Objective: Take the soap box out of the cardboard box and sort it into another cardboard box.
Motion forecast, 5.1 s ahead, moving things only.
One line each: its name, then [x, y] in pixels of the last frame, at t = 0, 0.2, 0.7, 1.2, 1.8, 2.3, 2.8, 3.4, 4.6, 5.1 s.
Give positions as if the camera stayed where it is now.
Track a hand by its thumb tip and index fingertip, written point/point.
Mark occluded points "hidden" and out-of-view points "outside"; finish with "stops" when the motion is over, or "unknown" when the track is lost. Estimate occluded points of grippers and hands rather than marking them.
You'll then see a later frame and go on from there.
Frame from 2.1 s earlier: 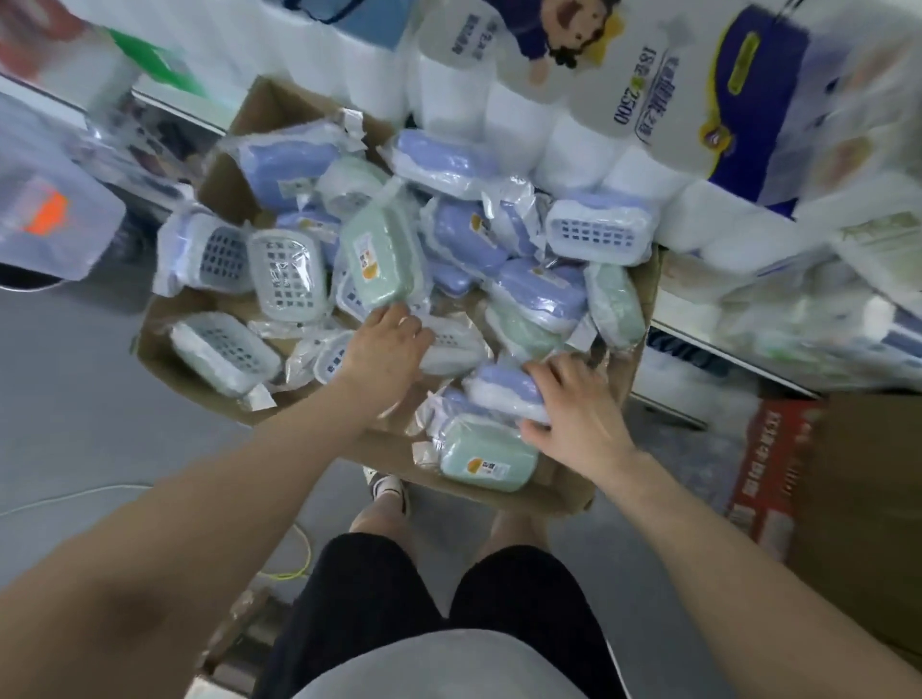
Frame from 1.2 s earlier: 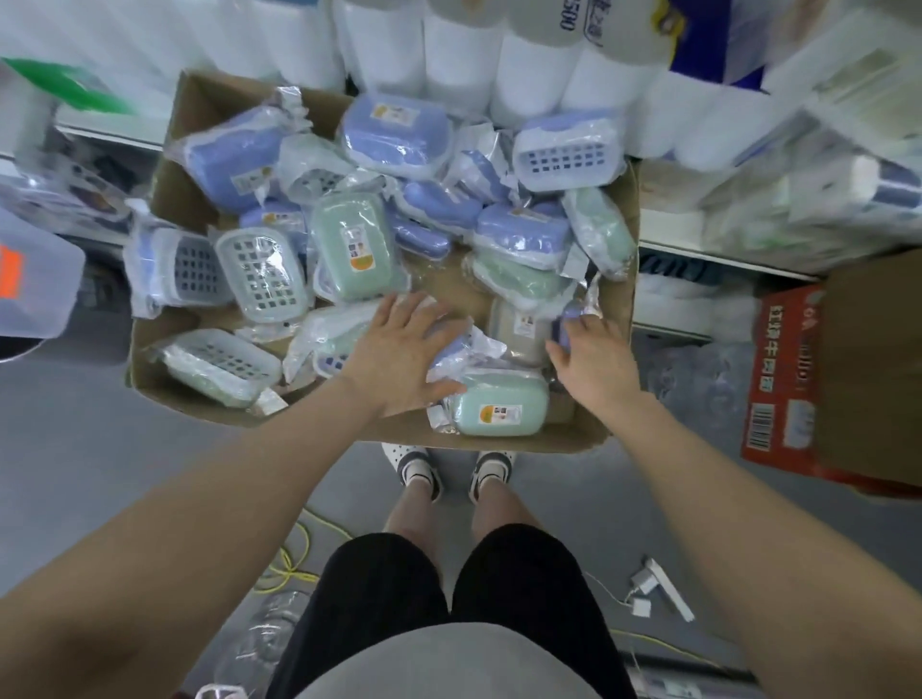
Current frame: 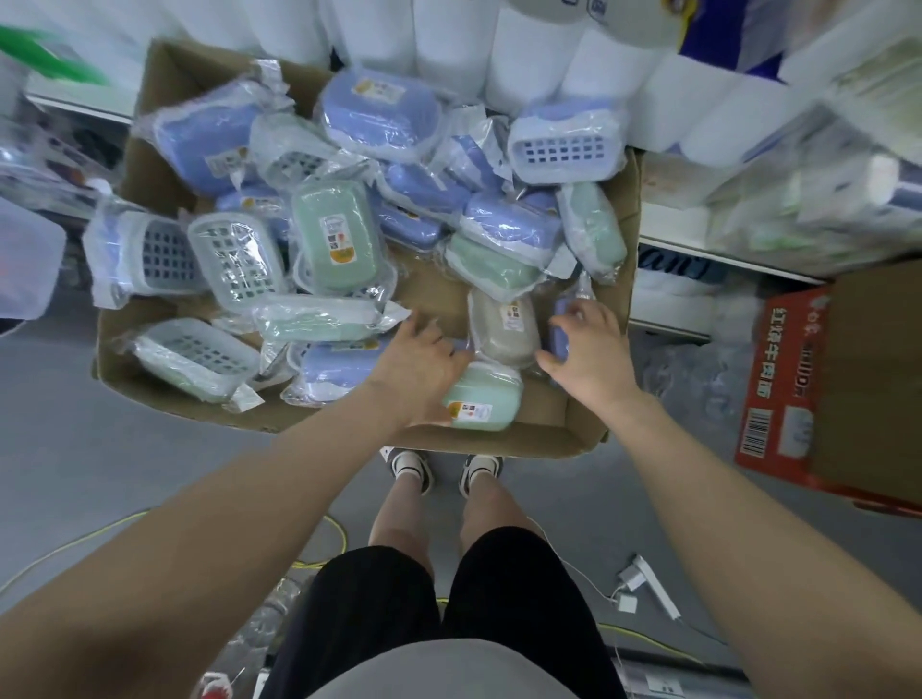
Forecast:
gray wrapped soap box: [503, 326] [503, 326] [480, 301] [472, 267] [394, 73] [423, 201] [460, 163] [456, 168] outside outside
gray wrapped soap box: hidden hidden hidden hidden hidden [363, 112] [363, 112] [390, 145] outside outside
large blue soap box: [379, 114] [379, 114] [379, 114] [379, 114] [379, 114] [393, 200] [430, 221] stops
small green soap box: [481, 398] [442, 360] [435, 389] [433, 390] [433, 390] [433, 390] [433, 390] [433, 390] [433, 390] hidden
blue soap box with white slotted base: [568, 331] [557, 353] [550, 367] stops
small blue soap box: [450, 365] [450, 365] [439, 341] [461, 354] stops
left hand: [456, 411]/[469, 343] [416, 378]/[427, 307] [386, 399]/[426, 341] [382, 344]/[394, 292] [306, 179]/[278, 76] [360, 237]/[360, 139] [381, 151]/[385, 129] [380, 166]/[365, 109] outside outside
right hand: [539, 354]/[555, 328] [533, 328]/[552, 317] [443, 318]/[516, 300] [483, 321]/[494, 228] [435, 171]/[487, 74] [461, 295]/[489, 211] [473, 247]/[536, 193] [458, 237]/[525, 194] outside outside

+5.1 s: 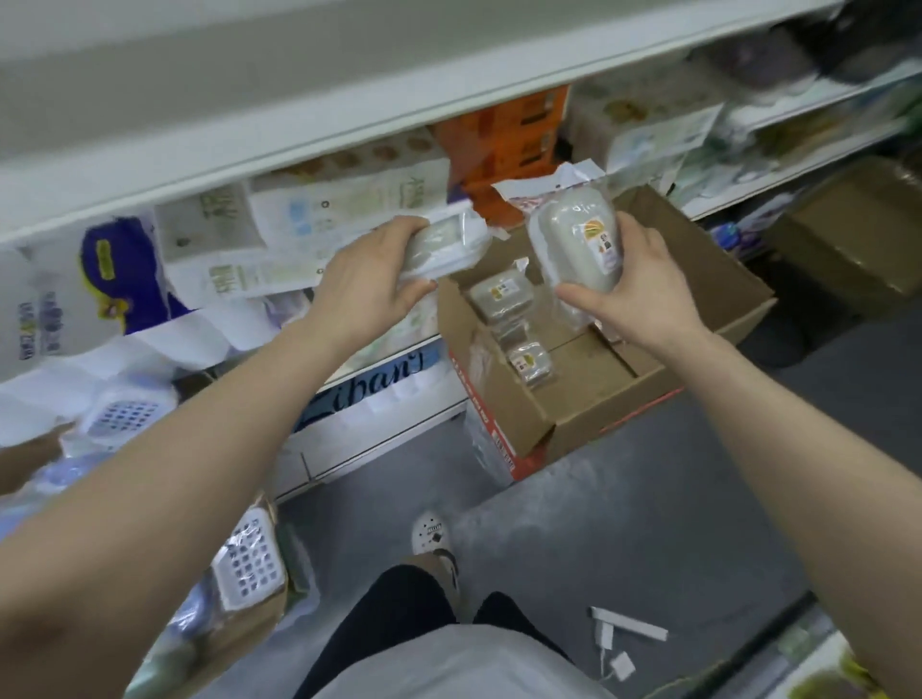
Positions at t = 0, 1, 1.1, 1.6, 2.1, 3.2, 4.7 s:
gray wrapped soap box: [576, 238] [566, 325] [550, 330] [532, 350] [572, 328] hidden hidden
gray wrapped soap box: [444, 245] [494, 283] [495, 286] [495, 288] [540, 281] [552, 334] hidden
large blue soap box: [45, 534] [45, 534] [45, 534] [45, 534] [45, 534] [45, 534] outside
left hand: [434, 284]/[423, 228] [525, 303]/[468, 266] [527, 306]/[470, 268] [522, 302]/[469, 271] [550, 313]/[516, 256] [513, 354]/[483, 317] outside
right hand: [557, 287]/[614, 216] [587, 354]/[547, 307] [573, 359]/[533, 316] [553, 368]/[512, 337] [581, 283]/[554, 213] [556, 309]/[531, 274] [14, 581]/outside

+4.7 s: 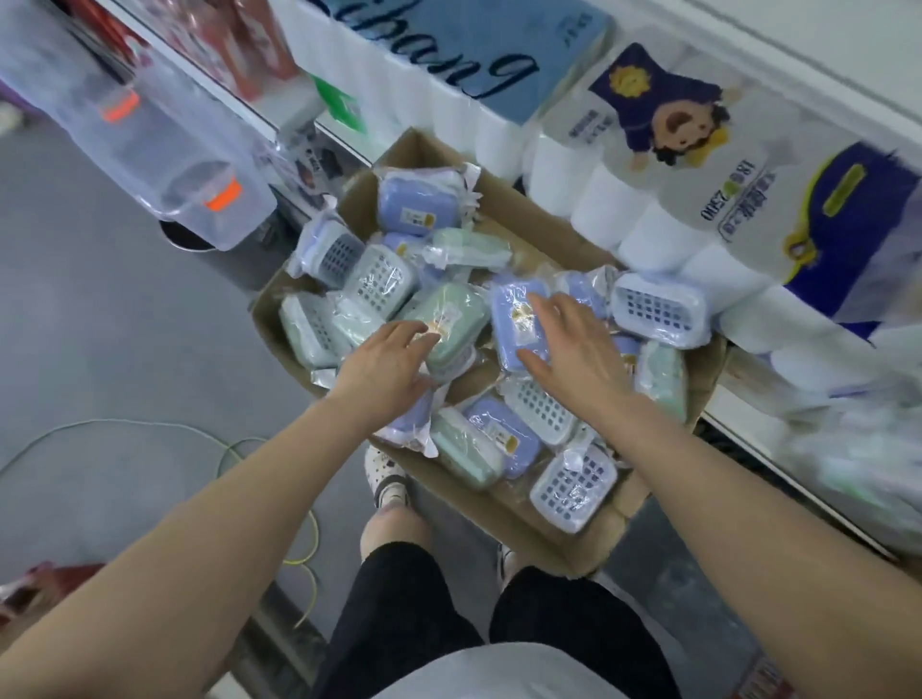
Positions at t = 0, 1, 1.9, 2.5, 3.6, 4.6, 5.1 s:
large blue soap box: [421, 202] [421, 202] [461, 192] [457, 187] [454, 190] [469, 201] [438, 188]
large blue soap box: [519, 320] [509, 344] stops
small green soap box: [468, 249] [468, 249] [489, 273] [474, 265] [440, 248] stops
small blue soap box: hidden hidden [442, 221] [422, 208] [438, 234] [435, 236] [416, 218]
left hand: [422, 380]/[431, 334] [376, 223]/[379, 198] [431, 224]/[454, 192] [405, 268]/[401, 266] [411, 229]/[428, 202] [411, 210]/[429, 195] [373, 196]/[382, 179]
right hand: [522, 354]/[536, 303] [461, 274]/[460, 214] [496, 322]/[484, 271] [485, 270]/[488, 279] [474, 240]/[483, 222] [471, 233]/[499, 207] [461, 248]/[451, 208]

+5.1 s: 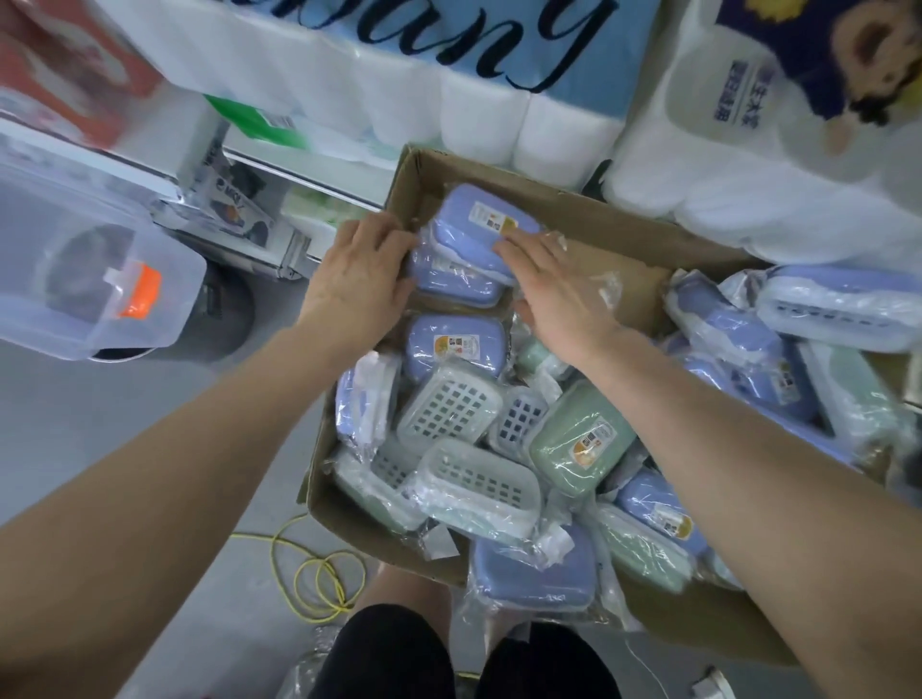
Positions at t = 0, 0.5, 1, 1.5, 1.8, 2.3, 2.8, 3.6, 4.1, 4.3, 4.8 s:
large blue soap box: [366, 401] [359, 453] [476, 314] [521, 317] [509, 287] [493, 215] [515, 227] [515, 227] [504, 224] [491, 221] [493, 215]
green soap box with white slotted base: [451, 406] [451, 406] [451, 406] [451, 406] [451, 406] [451, 406] [462, 429] [456, 415] stops
small green soap box: [540, 353] [574, 359] [549, 357] [549, 357] [549, 357] [549, 357] [581, 350] [577, 350] [622, 290] [607, 264] [611, 271]
left hand: [402, 278]/[404, 247] [398, 399]/[366, 372] [423, 341]/[432, 270] [477, 298]/[509, 286] [463, 322]/[465, 232] [436, 355]/[440, 352] [462, 367]/[454, 373] [431, 338]/[468, 306] [443, 249]/[509, 210] [428, 248]/[480, 213] [434, 261]/[483, 197]
right hand: [537, 300]/[505, 250] [587, 360]/[597, 360] [560, 254]/[558, 221] [537, 330]/[524, 253] [538, 317]/[538, 259] [526, 279]/[505, 203] [610, 337]/[601, 306] [594, 392]/[601, 303] [620, 330]/[680, 260] [627, 308]/[653, 241] [648, 335]/[669, 304]

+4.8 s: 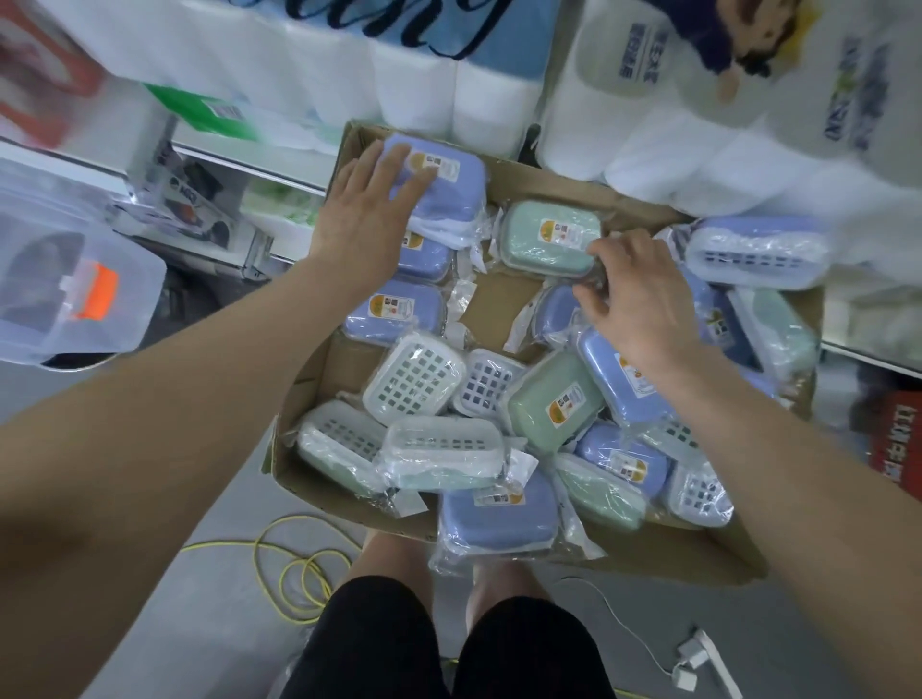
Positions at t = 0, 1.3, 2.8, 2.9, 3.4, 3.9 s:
large blue soap box: [622, 375] [390, 271] stops
green soap box with white slotted base: [415, 379] [409, 384] [447, 281] [480, 274] [597, 246] [562, 232]
large blue soap box: [664, 279] [664, 279] [645, 267] [647, 278] [696, 324] [621, 329]
left hand: [382, 231]/[422, 165] [389, 421]/[374, 370] [459, 325]/[434, 243] [493, 324]/[476, 236] [583, 294]/[607, 216] [524, 396]/[526, 357]
right hand: [586, 287]/[603, 256] [424, 309]/[412, 256] [635, 271]/[641, 219] [664, 301]/[653, 250] [705, 343]/[698, 289] [655, 378]/[636, 322]

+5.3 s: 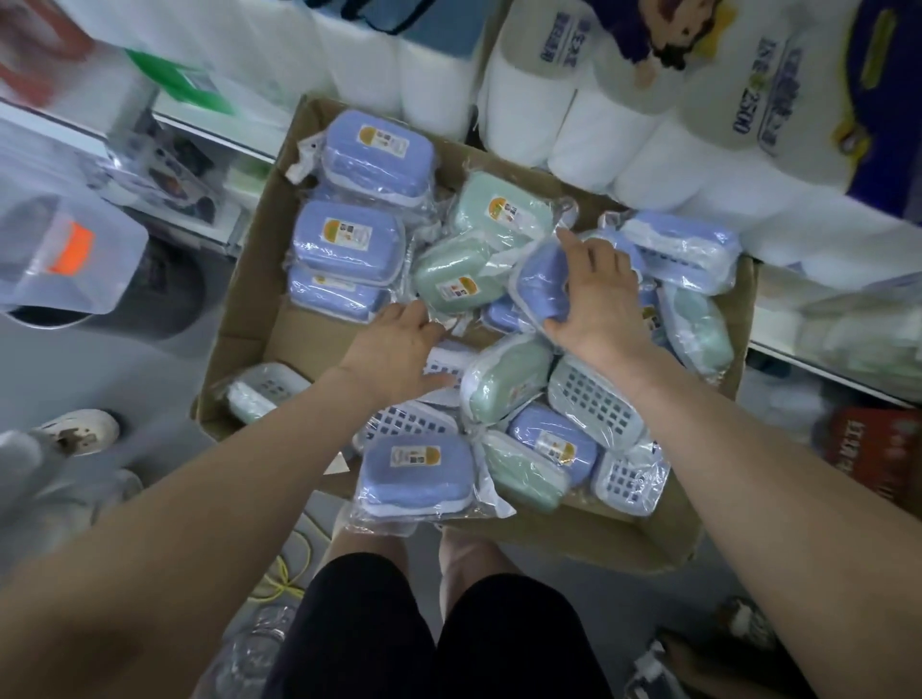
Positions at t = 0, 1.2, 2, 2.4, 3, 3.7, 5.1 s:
large blue soap box: [415, 474] [415, 474] [415, 474] [415, 474] [413, 473] [435, 454] [325, 358]
green soap box with white slotted base: [268, 392] [264, 411] [296, 422] [302, 441] [297, 443] [483, 306] [550, 285]
small blue soap box with white slotted base: [448, 370] [402, 352] [380, 357] [280, 338] [283, 358] stops
large blue soap box: [547, 281] [344, 207] [368, 215] stops
small blue soap box with white slotted base: [405, 424] [405, 424] [405, 424] [405, 424] [405, 424] [405, 424] [451, 275]
left hand: [452, 377]/[442, 328] [340, 386]/[356, 338] [296, 457]/[314, 391] [308, 465]/[309, 409] [294, 456]/[292, 413] [457, 303]/[442, 275] [258, 331]/[268, 354]
right hand: [549, 317]/[569, 233] [358, 249]/[334, 170] [380, 377]/[416, 302] [329, 376]/[309, 307] [410, 494]/[422, 411] [480, 467]/[469, 418] [427, 336]/[471, 226]

